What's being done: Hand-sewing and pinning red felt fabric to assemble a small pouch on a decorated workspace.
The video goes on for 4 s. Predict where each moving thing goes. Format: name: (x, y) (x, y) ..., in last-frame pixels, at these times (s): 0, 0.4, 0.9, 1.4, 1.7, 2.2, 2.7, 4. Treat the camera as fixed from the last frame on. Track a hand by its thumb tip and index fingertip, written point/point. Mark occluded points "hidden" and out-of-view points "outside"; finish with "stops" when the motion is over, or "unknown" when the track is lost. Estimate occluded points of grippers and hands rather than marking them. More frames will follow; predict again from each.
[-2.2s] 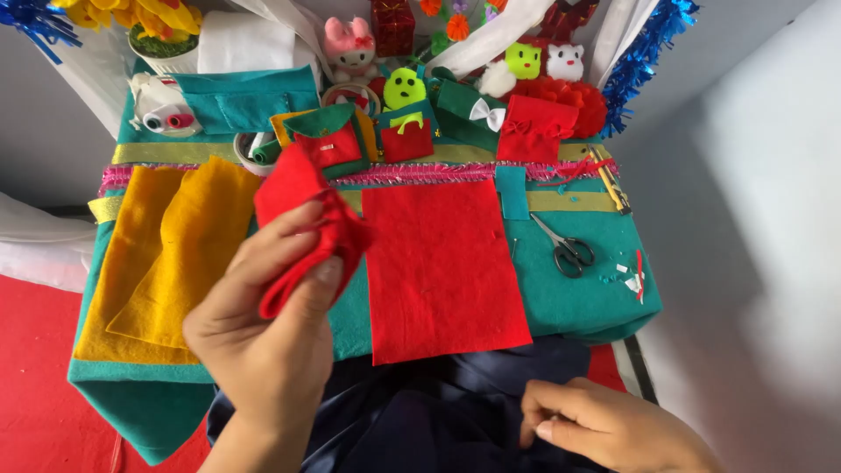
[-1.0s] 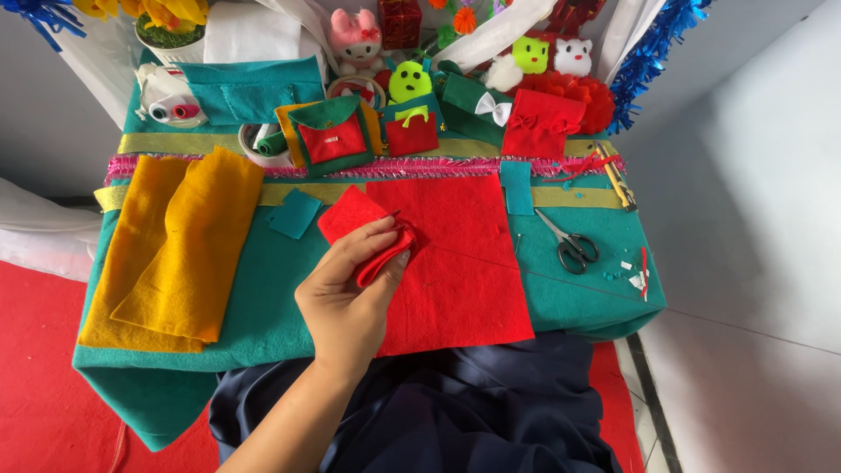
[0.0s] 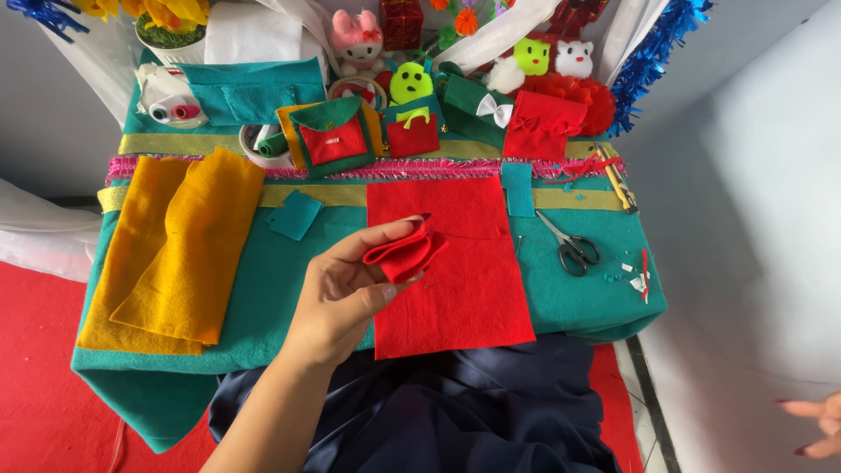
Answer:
folded red felt pouch: (406, 252) (417, 263) (441, 288) (484, 322) (500, 331) (506, 339) (510, 342) (508, 378)
sewing needle with thread: (493, 236) (491, 236) (689, 368) (484, 399) (505, 396) (505, 426) (519, 426) (549, 419)
left hand: (398, 289)/(408, 227) (396, 254)/(421, 239) (416, 267)/(453, 253) (451, 306)/(462, 273) (477, 338)/(498, 296) (472, 338)/(473, 321) (459, 346)/(438, 380) (511, 349)/(530, 332)
right hand: (822, 429)/(828, 420) (820, 373)/(776, 367) (712, 371)/(705, 363) (497, 388)/(488, 388) (514, 389)/(509, 385) (521, 414)/(503, 408) (529, 417)/(519, 419) (564, 422)/(560, 410)

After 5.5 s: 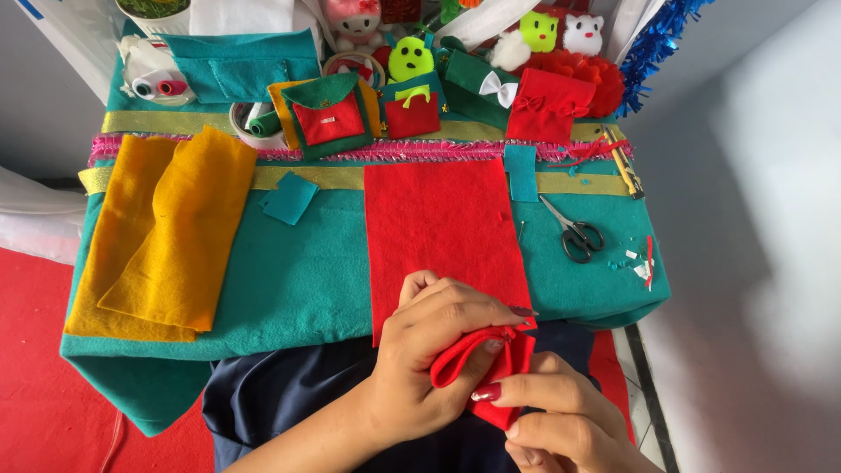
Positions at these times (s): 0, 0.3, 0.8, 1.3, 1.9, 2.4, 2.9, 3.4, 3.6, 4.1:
folded red felt pouch: (493, 367) (488, 368) (529, 369) (505, 303) (494, 312) (506, 285) (452, 253) (486, 270) (487, 264) (499, 274)
black-handled scissors: (574, 233) (574, 233) (574, 233) (574, 233) (574, 233) (574, 233) (571, 229) (586, 266) (538, 373) (519, 372)
sewing needle with thread: (509, 440) (509, 437) (651, 358) (609, 346) hidden hidden (491, 233) stops
left hand: (498, 330)/(516, 326) (500, 331)/(516, 334) (479, 311)/(488, 349) (463, 287)/(486, 283) (467, 286)/(488, 293) (481, 301)/(499, 285) (436, 273)/(447, 261) (474, 287)/(481, 274) (466, 280)/(481, 268) (481, 292)/(493, 280)
right hand: (519, 413)/(516, 439) (524, 407)/(517, 435) (663, 362)/(647, 362) (627, 360)/(607, 346) (520, 355)/(520, 362) (568, 345)/(573, 344) (574, 247)/(588, 234) (567, 289)/(575, 269) (564, 428)/(511, 383) (548, 425)/(495, 393)

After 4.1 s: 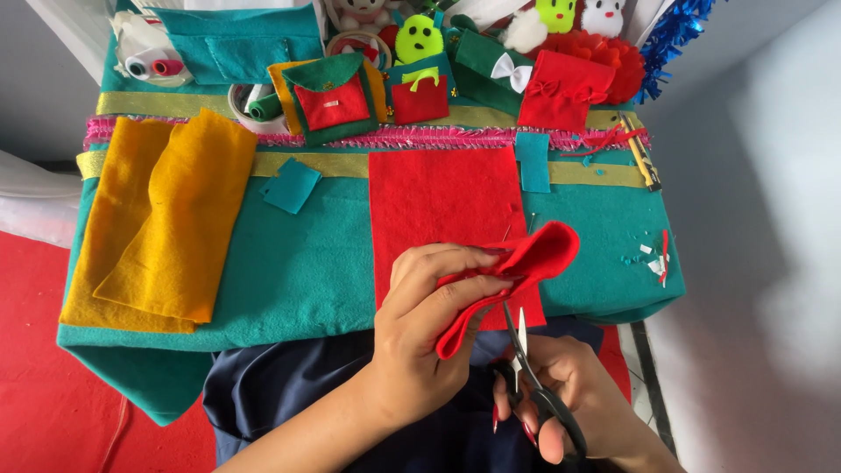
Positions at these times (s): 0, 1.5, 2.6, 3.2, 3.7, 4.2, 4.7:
folded red felt pouch: (513, 276) (502, 270) (504, 274) (499, 270) (490, 265) (462, 255) (415, 237)
black-handled scissors: (531, 378) (536, 369) (525, 356) (527, 358) (523, 362) (596, 251) (571, 241)
left hand: (492, 294)/(506, 282) (476, 288)/(494, 274) (489, 288)/(491, 285) (462, 280)/(487, 281) (465, 272)/(481, 273) (429, 251)/(449, 230) (388, 226)/(403, 227)
right hand: (562, 438)/(503, 395) (561, 423)/(508, 389) (542, 421)/(497, 361) (518, 403)/(537, 375) (514, 410)/(540, 380) (574, 270)/(607, 259) (567, 252)/(584, 253)

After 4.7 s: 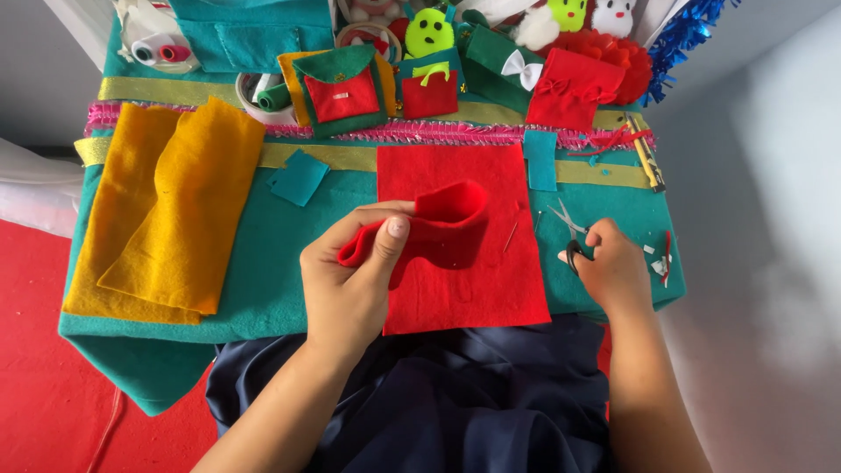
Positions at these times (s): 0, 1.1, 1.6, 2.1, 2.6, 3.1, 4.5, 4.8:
folded red felt pouch: (431, 230) (97, 174) (156, 179) (38, 193) (514, 281) (522, 316) (508, 256) (494, 259)
left hand: (405, 218)/(419, 220) (11, 211)/outside (81, 204)/(88, 182) (6, 216)/outside (490, 288)/(492, 273) (502, 306)/(504, 302) (469, 276)/(465, 240) (465, 279)/(473, 266)
right hand: (571, 250)/(588, 251) (616, 230)/(610, 228) (684, 262)/(677, 258) (678, 254)/(679, 235) (598, 251)/(594, 248) (562, 244)/(557, 245) (527, 280)/(525, 251) (556, 279)/(566, 237)

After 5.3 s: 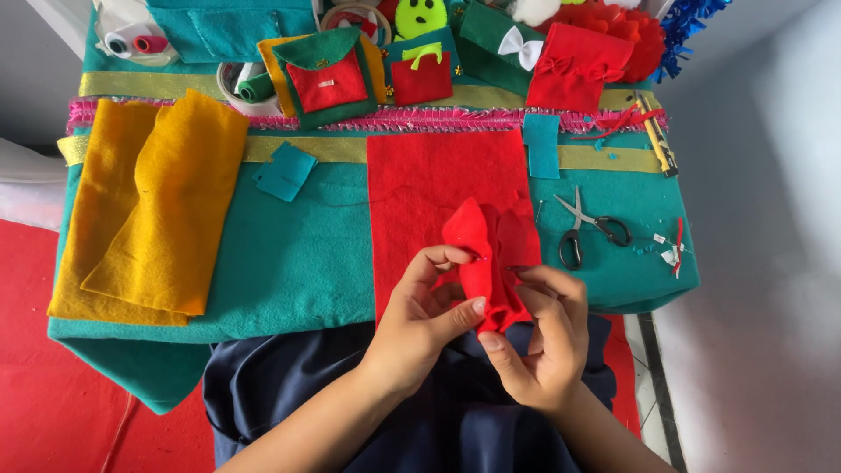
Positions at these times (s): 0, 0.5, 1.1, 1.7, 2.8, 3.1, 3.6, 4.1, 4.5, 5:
folded red felt pouch: (486, 263) (490, 295) (490, 308) (484, 291) (476, 331) (499, 344) (503, 351) (367, 242) (368, 254) (346, 256)
sewing needle with thread: (420, 196) (420, 196) (420, 196) (420, 196) (420, 196) (420, 196) (420, 196) (420, 196) (420, 196) (457, 213)
left hand: (484, 304)/(468, 264) (490, 335)/(497, 281) (472, 321)/(490, 298) (477, 326)/(488, 310) (487, 334)/(497, 305) (453, 298)/(462, 288) (417, 292)/(430, 288) (377, 244)/(383, 245) (401, 260)/(369, 235) (383, 209)/(363, 195)
right hand: (488, 336)/(508, 290) (516, 328)/(509, 304) (484, 348)/(498, 318) (490, 332)/(505, 309) (498, 332)/(499, 322) (543, 342)/(547, 327) (701, 290)/(700, 285) (635, 277)/(634, 276) (605, 279)/(603, 279) (599, 279)/(596, 281)

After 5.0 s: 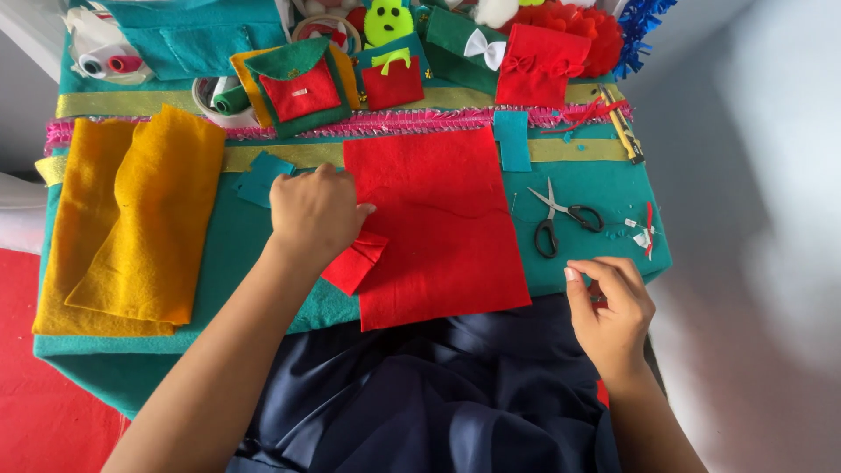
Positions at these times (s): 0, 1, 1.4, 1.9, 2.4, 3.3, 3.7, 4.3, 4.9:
sewing needle with thread: (436, 210) (467, 216) (476, 255) (469, 267) (484, 243) (465, 231) (466, 248) (472, 251) (463, 254)
left hand: (364, 210)/(344, 198) (439, 221)/(437, 243) (453, 250)/(441, 265) (455, 242)/(453, 264) (450, 238)/(470, 287) (451, 212)/(491, 211) (449, 210)/(465, 235) (372, 182)/(382, 208) (361, 184)/(376, 211)
right hand: (575, 264)/(572, 266) (512, 257)/(527, 214) (494, 236)/(488, 258) (483, 257)/(489, 289) (506, 234)/(512, 270) (467, 249)/(475, 229) (474, 253)/(475, 258) (501, 268)/(500, 265) (482, 285)/(491, 258)

